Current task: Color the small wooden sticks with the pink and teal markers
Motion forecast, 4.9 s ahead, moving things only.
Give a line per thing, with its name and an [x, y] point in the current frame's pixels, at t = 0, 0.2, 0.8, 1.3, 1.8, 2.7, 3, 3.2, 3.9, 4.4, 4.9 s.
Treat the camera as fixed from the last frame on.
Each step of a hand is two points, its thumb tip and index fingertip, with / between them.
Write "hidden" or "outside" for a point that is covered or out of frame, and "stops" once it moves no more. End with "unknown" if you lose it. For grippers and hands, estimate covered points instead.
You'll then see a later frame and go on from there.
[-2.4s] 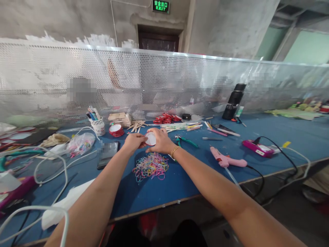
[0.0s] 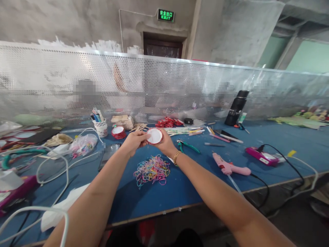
left hand: [153, 136]/[148, 138] [154, 136]/[149, 138] [151, 137]/[146, 139] [153, 143]/[153, 130] [152, 144]/[154, 132] [154, 146]/[155, 133] [154, 145]/[155, 133] [153, 144]/[154, 132] [155, 138]/[156, 135] [154, 135]/[155, 136] [156, 137]/[157, 138]
right hand: [148, 143]/[154, 130] [148, 143]/[152, 131] [155, 133]/[152, 136] [159, 133]/[155, 129] [160, 133]/[155, 131] [161, 134]/[156, 133] [162, 133]/[157, 132] [164, 133]/[158, 132] [161, 137]/[160, 137] [153, 142]/[154, 142] [157, 140]/[159, 140]

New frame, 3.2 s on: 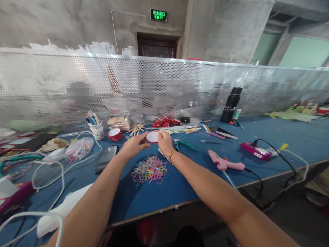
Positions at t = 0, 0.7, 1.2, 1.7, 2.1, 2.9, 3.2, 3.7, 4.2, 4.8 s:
white disc with red rim: [153, 137] [154, 135] [152, 137] [154, 135] [154, 134] [156, 134] [154, 134] [151, 135] [148, 138] [147, 142]
left hand: [149, 145]/[150, 133] [150, 139]/[152, 136] [149, 136]/[150, 137] [151, 138]/[152, 139] [154, 138]/[155, 139] [154, 139]/[156, 140] [153, 139]/[155, 140] [148, 138]/[148, 134] [138, 129]/[144, 129] [148, 137]/[147, 134]
right hand: [159, 133]/[154, 132] [157, 137]/[155, 137] [149, 143]/[150, 143] [153, 140]/[154, 140] [155, 138]/[157, 139] [158, 136]/[159, 137] [158, 135]/[157, 136] [157, 131]/[153, 132] [154, 133]/[150, 129] [150, 135]/[149, 137]

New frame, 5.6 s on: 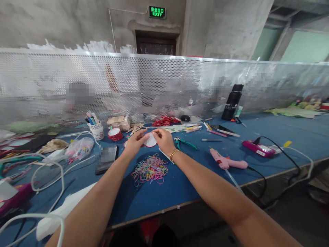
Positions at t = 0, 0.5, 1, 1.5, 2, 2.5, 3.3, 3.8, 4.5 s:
left hand: [150, 136]/[148, 131] [147, 133]/[147, 136] [146, 134]/[146, 136] [148, 138]/[146, 137] [144, 138]/[146, 135] [142, 137]/[145, 135] [144, 137]/[144, 136] [144, 138]/[144, 137] [150, 149]/[147, 135]

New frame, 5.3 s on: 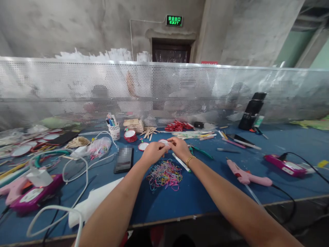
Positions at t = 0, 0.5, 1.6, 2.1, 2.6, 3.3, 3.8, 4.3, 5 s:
white disc with red rim: [164, 143] [168, 147] [162, 151] stops
left hand: [169, 146]/[166, 155] [173, 149]/[170, 156] [163, 154]/[160, 144] [163, 153]/[162, 145] [162, 144]/[158, 148] [161, 143]/[156, 151] [166, 153]/[159, 142] [161, 157]/[158, 141] [160, 142]/[156, 150]
right hand: [169, 143]/[167, 142] [167, 149]/[165, 147] [176, 135]/[174, 137] [175, 137]/[173, 137] [183, 128]/[183, 132] [185, 131]/[186, 134] [186, 132]/[185, 135] [185, 133]/[184, 135] [161, 138]/[161, 139]

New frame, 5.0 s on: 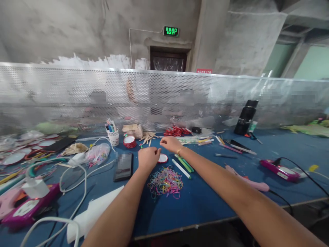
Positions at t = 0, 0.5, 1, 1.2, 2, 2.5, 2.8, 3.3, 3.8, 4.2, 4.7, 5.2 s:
small bunch of wooden sticks: hidden hidden hidden hidden [162, 136] [149, 142] [155, 140] [162, 146] [158, 150] [156, 145] [149, 143] [157, 150]
left hand: [161, 149]/[157, 156] [157, 146]/[155, 154] [161, 147]/[159, 155] [162, 148]/[159, 157] [153, 142]/[150, 137] [150, 137]/[154, 140] [160, 142]/[157, 142] [163, 142]/[165, 150] [163, 140]/[161, 145] [160, 139]/[160, 145] [151, 139]/[152, 142] [160, 142]/[161, 143]
right hand: [161, 144]/[161, 145] [145, 143]/[144, 144] [146, 145]/[146, 147] [147, 144]/[146, 146] [173, 129]/[175, 130] [157, 155]/[152, 156] [162, 139]/[162, 141] [166, 133]/[165, 136] [169, 132]/[166, 136] [169, 134]/[167, 136] [171, 131]/[169, 137] [175, 128]/[173, 135]

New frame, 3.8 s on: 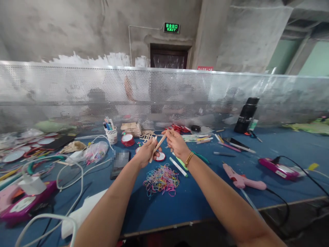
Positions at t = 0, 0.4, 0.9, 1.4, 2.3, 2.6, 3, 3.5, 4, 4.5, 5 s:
small bunch of wooden sticks: [154, 149] [152, 143] [146, 141] [153, 148] [157, 149] [159, 148] [146, 141] [148, 132] [151, 137] hidden hidden
flat wooden craft stick: [160, 142] [165, 143] [164, 143] [166, 142] hidden hidden [170, 138] [175, 137] [174, 138] [174, 137] [157, 131]
left hand: [159, 139]/[158, 144] [156, 138]/[156, 144] [148, 137]/[148, 140] [156, 140]/[157, 142] [164, 148]/[164, 145] [164, 152]/[162, 149] [148, 136]/[148, 139] [148, 125]/[146, 125] [152, 139]/[149, 138] [157, 133]/[154, 134] [160, 133]/[161, 134]
right hand: [165, 131]/[162, 134] [165, 133]/[163, 135] [167, 130]/[165, 135] [171, 126]/[170, 133] [164, 133]/[162, 139] [167, 135]/[165, 140] [178, 131]/[177, 132] [186, 130]/[183, 131] [184, 128]/[181, 130] [183, 126]/[180, 129] [164, 137]/[163, 135]

